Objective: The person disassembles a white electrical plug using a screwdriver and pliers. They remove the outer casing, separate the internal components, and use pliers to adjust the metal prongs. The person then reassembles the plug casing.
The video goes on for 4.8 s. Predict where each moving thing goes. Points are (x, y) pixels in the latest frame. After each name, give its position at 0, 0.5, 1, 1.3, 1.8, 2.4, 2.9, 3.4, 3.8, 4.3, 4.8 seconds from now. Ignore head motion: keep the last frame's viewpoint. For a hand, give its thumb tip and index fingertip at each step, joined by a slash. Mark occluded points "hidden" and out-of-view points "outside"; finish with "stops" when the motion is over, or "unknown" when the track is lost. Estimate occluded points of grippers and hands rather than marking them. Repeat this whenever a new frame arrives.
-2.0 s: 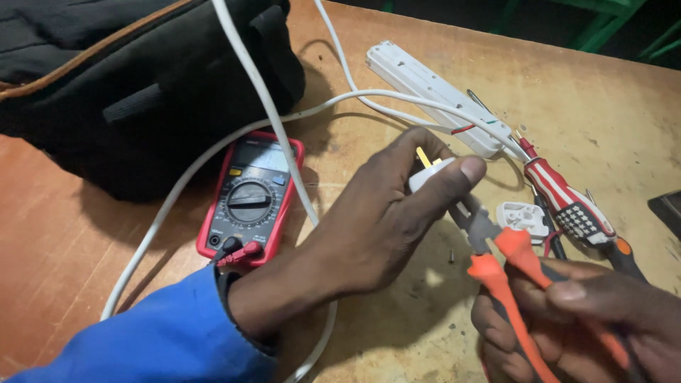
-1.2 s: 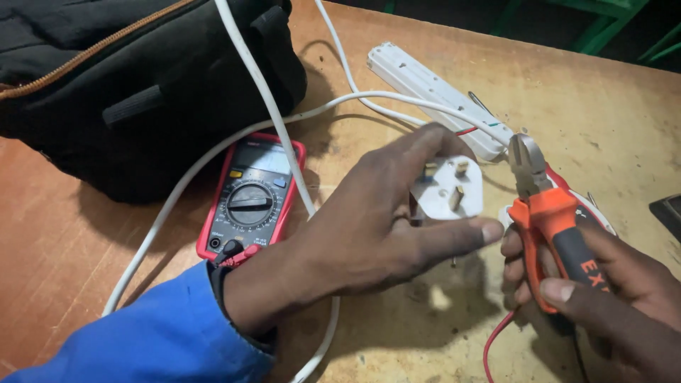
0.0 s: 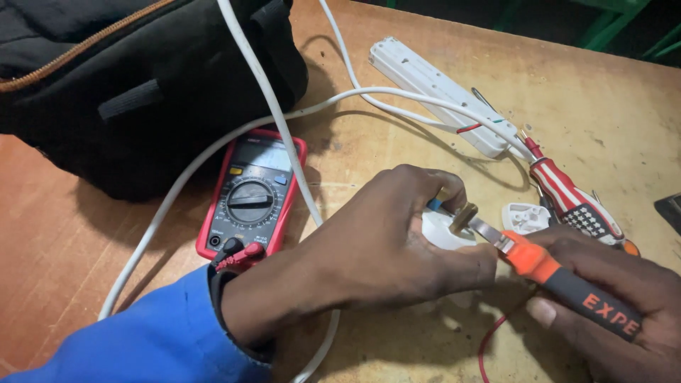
white three-pin plug base with blue-sleeved pin: (447, 228) (452, 230) (445, 253) (446, 261) (467, 204) (466, 180) (468, 184) (468, 195) (458, 173) (461, 178) (463, 193)
orange-handled cutting pliers: (537, 266) (539, 267) (540, 258) (552, 262) (545, 260) (542, 245) (544, 242) (545, 244) (557, 246) (556, 253) (545, 249)
left hand: (491, 255)/(449, 245) (494, 260)/(448, 243) (475, 290)/(445, 254) (474, 306)/(455, 263) (518, 247)/(487, 142) (509, 220)/(490, 140) (502, 220)/(488, 132) (507, 234)/(478, 138) (495, 197)/(492, 174) (503, 210)/(489, 154) (496, 225)/(466, 132)
right hand: (535, 303)/(502, 269) (544, 317)/(507, 267) (522, 292)/(520, 277) (540, 256)/(550, 285) (517, 304)/(525, 210) (518, 286)/(504, 248) (526, 283)/(509, 253) (524, 287)/(513, 245) (533, 285)/(518, 244) (539, 292)/(515, 258) (529, 293)/(518, 286)

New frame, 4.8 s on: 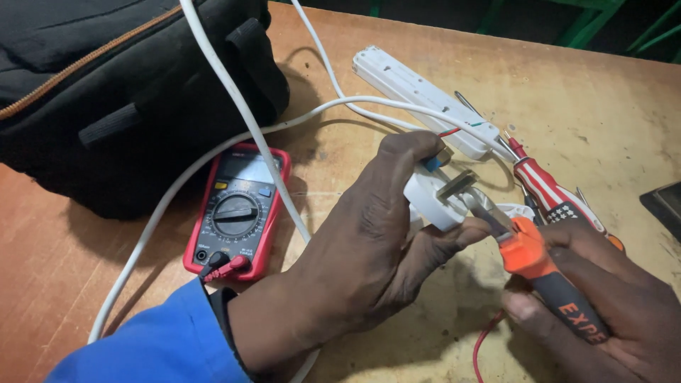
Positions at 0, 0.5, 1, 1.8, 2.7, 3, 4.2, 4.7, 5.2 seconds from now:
white three-pin plug base with blue-sleeved pin: (435, 200) (450, 210) (455, 217) (470, 253) (464, 254) (462, 230) (434, 235) (428, 245) (426, 242)
orange-handled cutting pliers: (527, 250) (528, 251) (519, 253) (535, 265) (543, 271) (559, 257) (541, 254) (523, 271) (524, 276)
left hand: (470, 230)/(433, 142) (478, 232)/(465, 155) (439, 203)/(458, 167) (471, 207)/(457, 211) (456, 201)/(468, 191) (476, 233)/(478, 188) (469, 275)/(457, 232) (466, 282)/(443, 246) (449, 276)/(438, 239)
right hand: (512, 295)/(502, 287) (516, 301)/(489, 259) (514, 306)/(493, 261) (523, 313)/(506, 263) (524, 312)/(511, 268) (533, 276)/(537, 284) (534, 292)/(520, 246) (528, 313)/(496, 265) (513, 305)/(502, 274)

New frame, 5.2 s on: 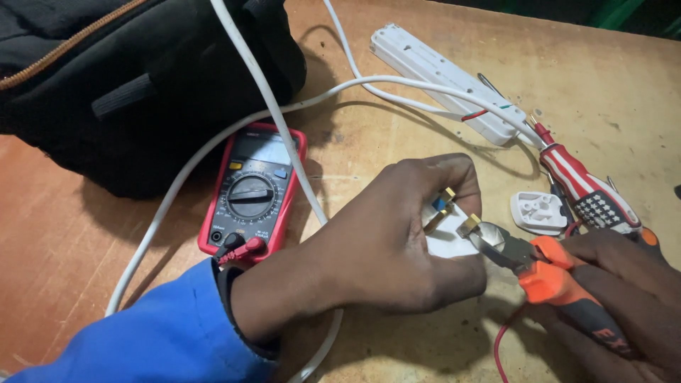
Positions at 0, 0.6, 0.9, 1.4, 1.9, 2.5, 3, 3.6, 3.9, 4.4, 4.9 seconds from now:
white three-pin plug base with blue-sleeved pin: (451, 232) (460, 236) (456, 230) (450, 239) (449, 234) (459, 233) (463, 206) (479, 213) (469, 208) (463, 198) (469, 194)
orange-handled cutting pliers: (550, 271) (586, 286) (566, 270) (545, 273) (547, 278) (569, 279) (568, 237) (566, 244) (550, 246) (561, 242) (580, 215)
left hand: (476, 268)/(465, 230) (477, 285)/(488, 245) (479, 277)/(478, 236) (484, 276)/(459, 232) (474, 269)/(461, 224) (485, 278)/(484, 241) (494, 248)/(496, 186) (518, 264)/(493, 191) (512, 257)/(475, 182) (508, 245)/(467, 166) (506, 235)/(499, 173)
right hand: (537, 300)/(526, 268) (562, 315)/(546, 294) (566, 316)/(539, 264) (539, 322)/(515, 274) (536, 302)/(520, 278) (558, 323)/(541, 293) (561, 276)/(535, 240) (552, 283)/(542, 252) (537, 280)/(519, 249) (542, 279)/(537, 255) (565, 254)/(548, 231)

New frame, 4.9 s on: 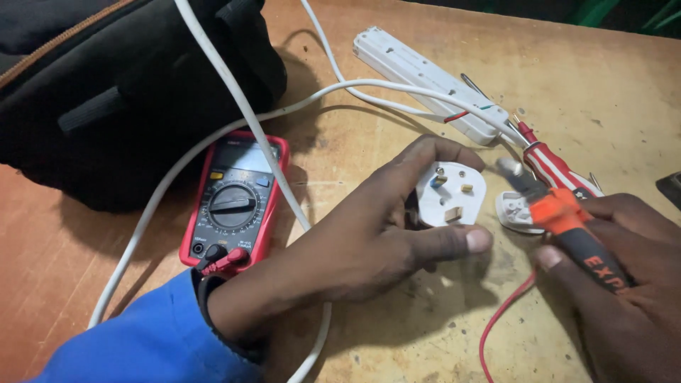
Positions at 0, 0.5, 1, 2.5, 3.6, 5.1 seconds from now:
white three-pin plug base with blue-sleeved pin: (450, 196) (445, 203) (448, 201) (465, 236) (393, 190) (398, 202)
orange-handled cutting pliers: (560, 213) (555, 212) (533, 223) (477, 198) stops
white three-pin plug base with black-sleeved pins: hidden hidden hidden (386, 205) hidden (445, 230)
left hand: (486, 236)/(480, 174) (444, 198)/(476, 184) (457, 198)/(477, 186) (484, 278)/(479, 216) (408, 126)/(390, 187) (436, 148)/(371, 192)
right hand: (549, 251)/(532, 228) (545, 248)/(527, 224) (534, 260)/(519, 244) (501, 269)/(497, 247) (479, 266)/(471, 256) (491, 262)/(480, 235)

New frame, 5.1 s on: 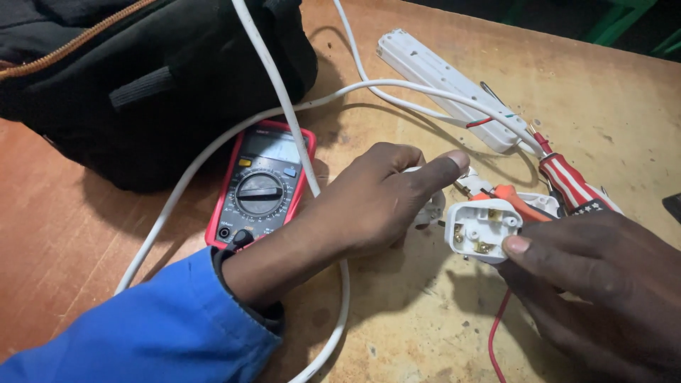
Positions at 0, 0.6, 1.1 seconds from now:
white three-pin plug base with blue-sleeved pin: (426, 202) (441, 199) (455, 219)
white three-pin plug base with black-sleeved pins: (482, 230) (517, 193) (524, 208)
left hand: (467, 152)/(399, 190) (499, 223)/(496, 208) (519, 244)/(505, 219)
right hand: (509, 267)/(508, 238) (545, 218)/(536, 201) (535, 227)/(526, 202)

